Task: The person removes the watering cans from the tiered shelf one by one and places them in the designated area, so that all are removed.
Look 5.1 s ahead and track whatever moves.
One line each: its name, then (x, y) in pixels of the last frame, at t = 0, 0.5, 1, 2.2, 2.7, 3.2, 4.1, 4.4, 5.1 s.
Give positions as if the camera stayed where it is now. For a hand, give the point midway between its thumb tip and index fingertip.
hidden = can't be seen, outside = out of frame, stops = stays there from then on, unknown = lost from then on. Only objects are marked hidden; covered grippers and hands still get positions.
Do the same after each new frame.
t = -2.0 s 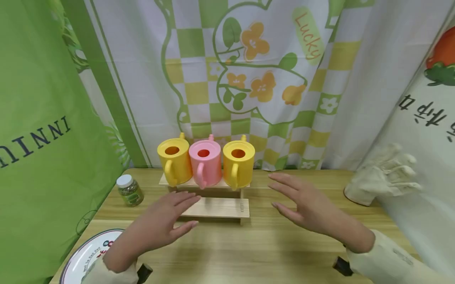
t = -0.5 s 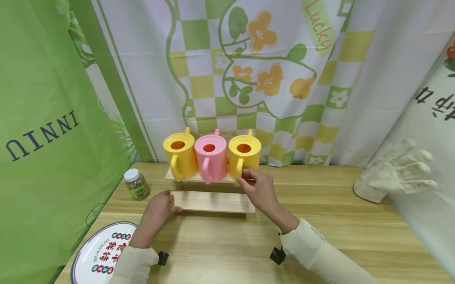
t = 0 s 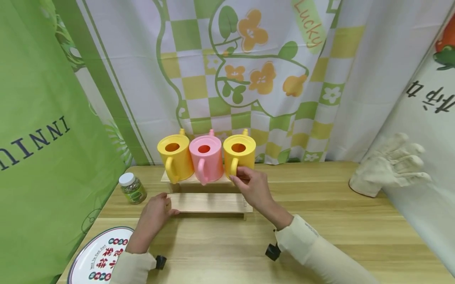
yellow watering can: (240, 155) (238, 154) (246, 147) (270, 180) (266, 183) stops
pink watering can: (206, 157) (206, 157) (206, 157) (206, 157) (206, 157) (206, 157) (206, 155) (207, 154) (257, 148)
right hand: (234, 175) (236, 173) (248, 165) (274, 194) (275, 194) (224, 172) (199, 173) (203, 170) (257, 164)

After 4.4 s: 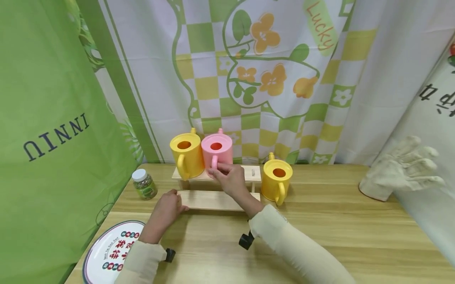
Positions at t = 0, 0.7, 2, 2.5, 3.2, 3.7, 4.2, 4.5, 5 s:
pink watering can: (218, 152) (267, 147) (316, 157) (313, 175) (311, 179) stops
right hand: (213, 168) (266, 163) (318, 170) (315, 186) (311, 191) (334, 177) (245, 150) (198, 162) (181, 167)

